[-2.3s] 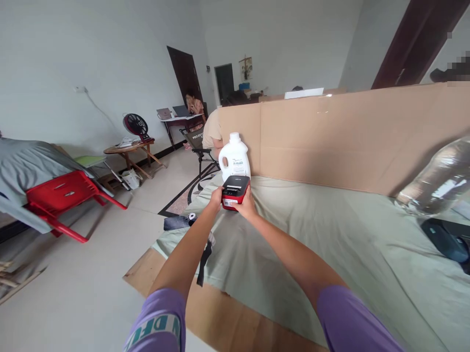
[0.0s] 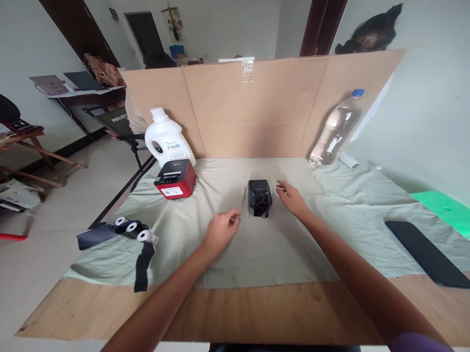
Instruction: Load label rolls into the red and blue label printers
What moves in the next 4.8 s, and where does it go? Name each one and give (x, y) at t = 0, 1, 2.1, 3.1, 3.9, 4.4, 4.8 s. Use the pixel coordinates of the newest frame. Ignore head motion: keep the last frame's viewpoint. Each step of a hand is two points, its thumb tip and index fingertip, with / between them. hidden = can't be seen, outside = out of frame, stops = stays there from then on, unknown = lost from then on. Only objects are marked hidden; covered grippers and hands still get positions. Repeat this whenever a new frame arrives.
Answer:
black label roll with white core: (261, 203) (261, 203) (258, 198) (206, 203) (154, 231) (173, 236) (168, 235)
left hand: (241, 219)/(243, 213) (249, 191)/(249, 189) (256, 190)/(258, 189) (205, 200)/(200, 201) (168, 232)/(156, 227) (179, 240)/(172, 240) (175, 240)/(161, 239)
right hand: (277, 187)/(277, 180) (270, 186)/(267, 183) (271, 187)/(267, 184) stops

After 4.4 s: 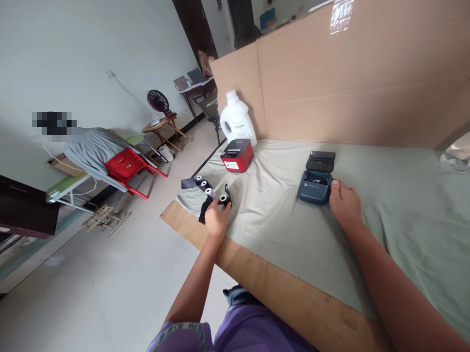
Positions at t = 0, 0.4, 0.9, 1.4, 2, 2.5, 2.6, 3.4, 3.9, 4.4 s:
dark blue label printer: (316, 182) (316, 182) (315, 183) (319, 179) (319, 179) (317, 182) (316, 181) (315, 185) (316, 187) (336, 182)
black label roll with white core: (209, 194) (209, 194) (204, 187) (316, 183) (317, 183) (314, 179) (314, 179) (315, 189) (316, 193) (344, 188)
left hand: (227, 204)/(223, 201) (224, 202)/(217, 198) (210, 190)/(206, 187) (323, 187)/(319, 180) (318, 190)/(312, 170) (321, 213)/(322, 186) (317, 211)/(322, 189) (309, 201)/(318, 196) (312, 204)/(311, 188) (331, 199)/(331, 177)
right hand: (335, 182)/(328, 183) (335, 181)/(328, 183) (334, 181)/(328, 180) (324, 182)/(319, 177) (319, 187)/(317, 181) (324, 175)/(315, 174) (322, 176)/(314, 175) (328, 180)/(319, 174) (320, 180)/(318, 173) (353, 164)/(341, 171)

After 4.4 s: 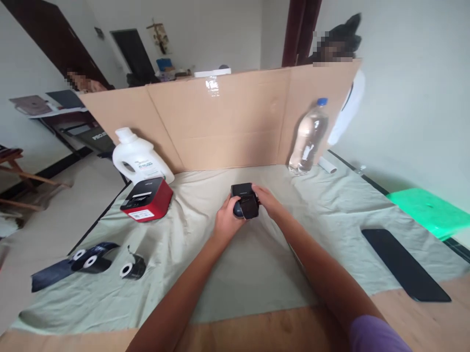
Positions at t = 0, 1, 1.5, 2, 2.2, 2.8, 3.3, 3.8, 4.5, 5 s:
red and black label printer: (148, 199) (148, 199) (148, 197) (163, 195) (207, 192) (234, 197) stops
dark blue label printer: (245, 200) (316, 189) stops
black label roll with white core: (249, 206) (320, 186) (317, 186) (313, 188) stops
left hand: (246, 216)/(241, 198) (294, 194)/(298, 186) (124, 202)/(119, 192) unknown
right hand: (249, 185)/(246, 191) (330, 178)/(324, 177) (160, 210)/(167, 190) (162, 212)/(179, 182) (205, 214)/(222, 181) (233, 218)/(250, 190) (233, 219)/(251, 190) (235, 218)/(245, 194) (237, 217)/(247, 189) (237, 186)/(238, 186)

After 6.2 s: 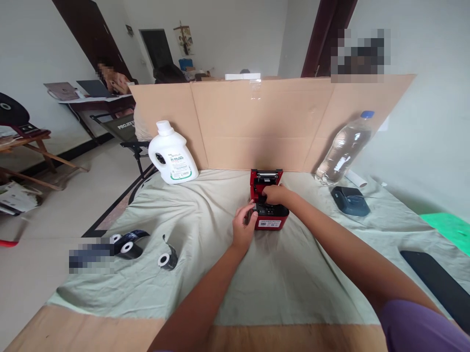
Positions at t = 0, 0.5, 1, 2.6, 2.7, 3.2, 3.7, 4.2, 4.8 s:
red and black label printer: (269, 205) (264, 207) (260, 201) (256, 206) (255, 207) (256, 207) (276, 200) stops
black label roll with white core: (168, 259) (168, 259) (168, 259) (169, 252) (169, 258) (183, 241) (242, 209) (258, 208) (266, 206)
small black label roll with loose tail: (263, 198) (263, 193) (187, 194) (171, 206) stops
right hand: (267, 203)/(264, 202) (267, 197)/(265, 194) (194, 195)/(192, 189) (157, 265)/(170, 247) (159, 268)/(167, 255) (183, 250)/(178, 242) (244, 208)/(253, 195) (268, 202)/(264, 194) (277, 199)/(269, 194)

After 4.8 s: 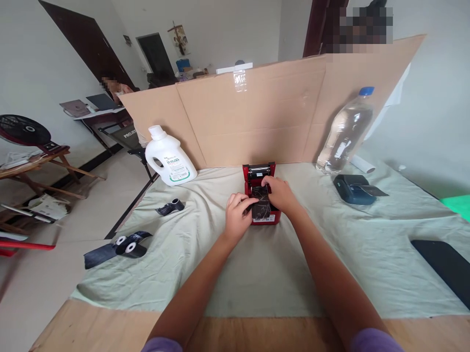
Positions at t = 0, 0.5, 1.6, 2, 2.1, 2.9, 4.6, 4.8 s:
red and black label printer: (262, 198) (263, 197) (263, 200) (262, 200) (263, 200) (263, 201) (179, 192) (179, 192)
black label roll with white core: (261, 200) (264, 202) (264, 212) (264, 212) (264, 212) (264, 212) (172, 197) (169, 198)
small black label roll with loose tail: (171, 207) (171, 207) (177, 205) (163, 230) (159, 235) (152, 249) stops
left hand: (250, 205)/(258, 201) (256, 208)/(263, 204) (177, 205)/(178, 198) (169, 225)/(167, 220) (162, 234)/(159, 230) (248, 198)/(246, 192) unknown
right hand: (270, 193)/(262, 189) (275, 183)/(271, 178) (276, 191)/(275, 182) (276, 190)/(274, 183) (276, 191)/(274, 183) (277, 194)/(273, 184) (188, 207)/(192, 187) (243, 207)/(243, 193)

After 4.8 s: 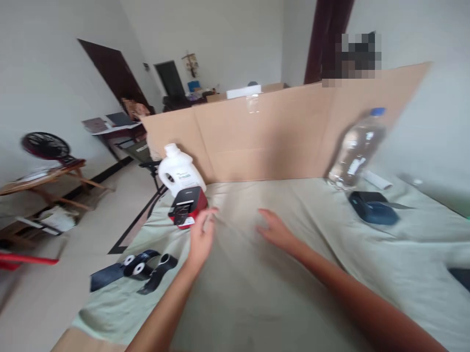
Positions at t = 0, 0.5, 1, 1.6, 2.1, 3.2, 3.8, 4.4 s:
dark blue label printer: (372, 207) (373, 209) (318, 206) (272, 222) (271, 227) (270, 226) (270, 227) (270, 223)
black label roll with white core: (389, 205) (390, 208) (329, 204) (275, 227) (274, 230) (273, 234) (273, 235) (275, 230)
left hand: (209, 221)/(213, 209) (275, 304)/(287, 280) (276, 308)/(288, 284) (276, 311)/(286, 286) (264, 224)/(261, 224) (266, 221)/(260, 227) (266, 222)/(264, 211) (270, 198)/(267, 204)
right hand: (257, 226)/(255, 210) (392, 220)/(410, 212) (312, 220)/(336, 213) (264, 236)/(286, 225) (267, 245)/(286, 221) (266, 243)/(281, 222) stops

